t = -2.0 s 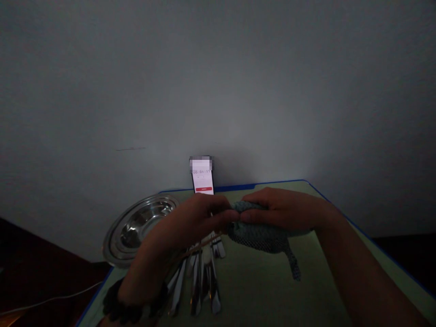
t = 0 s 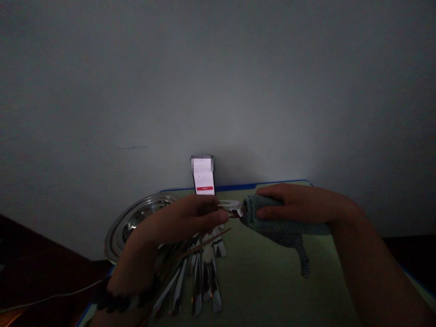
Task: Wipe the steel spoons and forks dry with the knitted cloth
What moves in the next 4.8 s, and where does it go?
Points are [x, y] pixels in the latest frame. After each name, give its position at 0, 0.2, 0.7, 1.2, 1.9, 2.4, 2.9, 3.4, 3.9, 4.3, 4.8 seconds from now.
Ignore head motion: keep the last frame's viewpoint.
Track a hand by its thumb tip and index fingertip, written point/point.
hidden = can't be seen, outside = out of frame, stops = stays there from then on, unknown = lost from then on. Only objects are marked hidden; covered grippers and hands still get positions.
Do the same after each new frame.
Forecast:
grey-green knitted cloth: [276, 224] [275, 224] [275, 228] [270, 206] [276, 231] [261, 219] [272, 236] [275, 226] [274, 199] [255, 200] [259, 201]
white-handled steel fork: [240, 210] [237, 203] [239, 219] [236, 198] [235, 211] [229, 189] [256, 200] [252, 197] [250, 204] [249, 209] [253, 220]
left hand: [229, 217]/[227, 222] [235, 215]/[228, 196] [239, 231]/[230, 235] [227, 199]/[228, 216] [238, 219]/[239, 217] [230, 185]/[224, 185] [257, 193]/[255, 194] [255, 192]/[261, 197] [255, 212]/[255, 214] [252, 217]/[255, 226] [256, 221]/[256, 222]
right hand: [256, 215]/[258, 217] [252, 210]/[255, 213] [256, 221]/[254, 218] [254, 195]/[252, 196] [246, 217]/[256, 224] [244, 204]/[241, 211] [268, 217]/[257, 219] [279, 206]/[268, 210] [287, 191]/[278, 188] [266, 195]/[257, 198] [259, 196]/[256, 201]

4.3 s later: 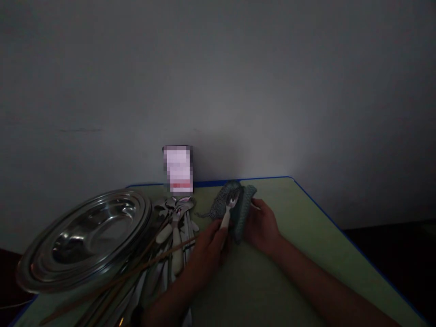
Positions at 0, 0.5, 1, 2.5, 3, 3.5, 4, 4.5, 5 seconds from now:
white-handled steel fork: [227, 215] [230, 228] [232, 224] [232, 221] [234, 221] [239, 224] [233, 210] [238, 219] [241, 220]
left hand: [229, 226]/[232, 237] [234, 230]/[235, 230] [232, 230]/[228, 230] [229, 223]/[227, 228] [232, 226]/[231, 230] [235, 238]/[237, 228] [234, 229]/[236, 228] [239, 236]/[242, 241] [240, 239]/[246, 244]
right hand: [248, 198]/[237, 202] [240, 199]/[236, 204] [238, 202]/[236, 204] [236, 210]/[236, 209] [237, 200]/[237, 205] [251, 194]/[243, 198] [241, 199]/[236, 200] [243, 203]/[236, 201] [246, 192]/[239, 196]

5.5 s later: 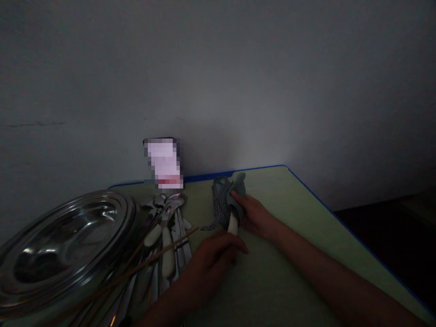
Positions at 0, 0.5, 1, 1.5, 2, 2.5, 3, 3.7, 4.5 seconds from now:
grey-green knitted cloth: [228, 200] [225, 197] [233, 189] [226, 195] [225, 196] [224, 197] [228, 197] stops
white-handled steel fork: [233, 222] [230, 221] [231, 211] [227, 218] [227, 215] [224, 213] [222, 200] [230, 206] [228, 223]
left hand: [234, 247]/[245, 253] [233, 246]/[244, 254] [230, 228]/[220, 225] [231, 230]/[234, 250] [229, 227]/[233, 247] [224, 225]/[231, 244] [227, 225]/[228, 249] [229, 232]/[230, 248] [230, 230]/[228, 250]
right hand: [231, 192]/[226, 194] [228, 204]/[222, 200] [236, 188]/[229, 192] [228, 214]/[223, 203] [236, 195]/[227, 200] [234, 198]/[230, 198] [238, 201]/[233, 199] [235, 201]/[228, 202] [230, 205]/[224, 203]

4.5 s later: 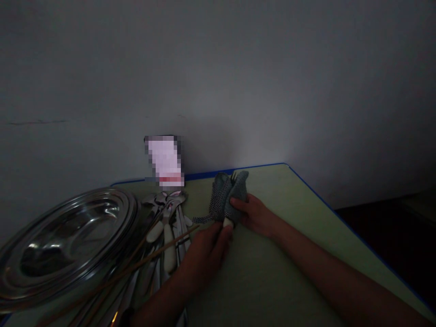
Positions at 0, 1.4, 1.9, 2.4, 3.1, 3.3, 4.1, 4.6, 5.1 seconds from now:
grey-green knitted cloth: [229, 195] [237, 188] [236, 186] [236, 190] [232, 185] [231, 183] [227, 197] [230, 195] [230, 195]
white-handled steel fork: [228, 220] [234, 214] [227, 214] [231, 216] [221, 204] [223, 206] [227, 217] stops
left hand: [231, 227]/[229, 245] [235, 234]/[230, 255] [229, 227]/[226, 243] [230, 228]/[228, 247] [223, 218]/[222, 239] [224, 221]/[223, 240] [232, 229]/[232, 239] [234, 228]/[235, 237] [231, 223]/[231, 236]
right hand: [231, 202]/[225, 199] [236, 186]/[233, 186] [231, 194]/[229, 189] [247, 179]/[236, 185] [242, 193]/[241, 185] [250, 182]/[240, 183] [233, 195]/[230, 192] [236, 185]/[231, 194] [236, 188]/[231, 187]

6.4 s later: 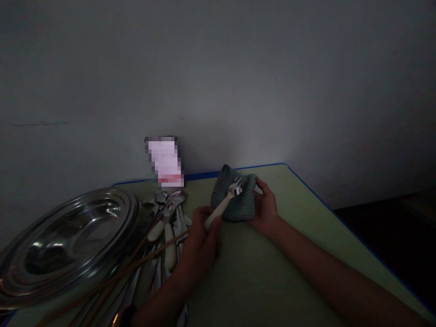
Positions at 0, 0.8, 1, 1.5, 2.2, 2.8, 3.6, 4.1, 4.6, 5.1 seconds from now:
white-handled steel fork: [224, 203] [225, 204] [226, 207] [226, 207] [223, 210] [223, 211] [222, 207] [222, 210] [227, 215] [229, 220]
left hand: [219, 218]/[216, 216] [221, 223]/[215, 219] [222, 222]/[219, 223] [229, 223]/[228, 231] [224, 224]/[225, 232] [225, 227]/[225, 231] [221, 225]/[224, 233] [223, 224]/[225, 237] [229, 231]/[226, 247] [230, 234]/[226, 249]
right hand: [252, 179]/[237, 182] [233, 189]/[232, 188] [236, 187]/[234, 185] [232, 190]/[232, 187] [229, 197]/[230, 190] [229, 197]/[229, 191] [231, 196]/[228, 193] [229, 198]/[228, 194] [237, 185]/[235, 187] [233, 192]/[234, 188]

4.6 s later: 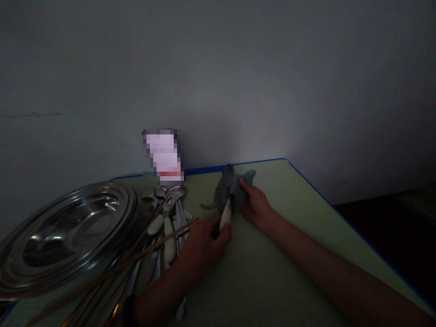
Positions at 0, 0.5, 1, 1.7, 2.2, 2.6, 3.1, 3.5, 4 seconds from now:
grey-green knitted cloth: [232, 187] [235, 188] [239, 187] [234, 184] [240, 182] [229, 188] [235, 188] [240, 186] [238, 186]
white-handled steel fork: [227, 209] [228, 214] [232, 210] [228, 205] [230, 200] [220, 211] [226, 210] [233, 211] [230, 209]
left hand: [229, 225]/[225, 240] [229, 228]/[226, 242] [231, 229]/[229, 243] [231, 222]/[228, 237] [225, 218]/[223, 236] [224, 216]/[222, 234] [229, 223]/[227, 236] [233, 235]/[227, 248] [231, 229]/[226, 247]
right hand: [237, 179]/[234, 182] [233, 186]/[234, 182] [242, 175]/[237, 181] [236, 182]/[232, 186] [247, 172]/[238, 177] [228, 200]/[222, 195] [230, 187]/[226, 189] [241, 176]/[237, 179] [237, 180]/[232, 184]

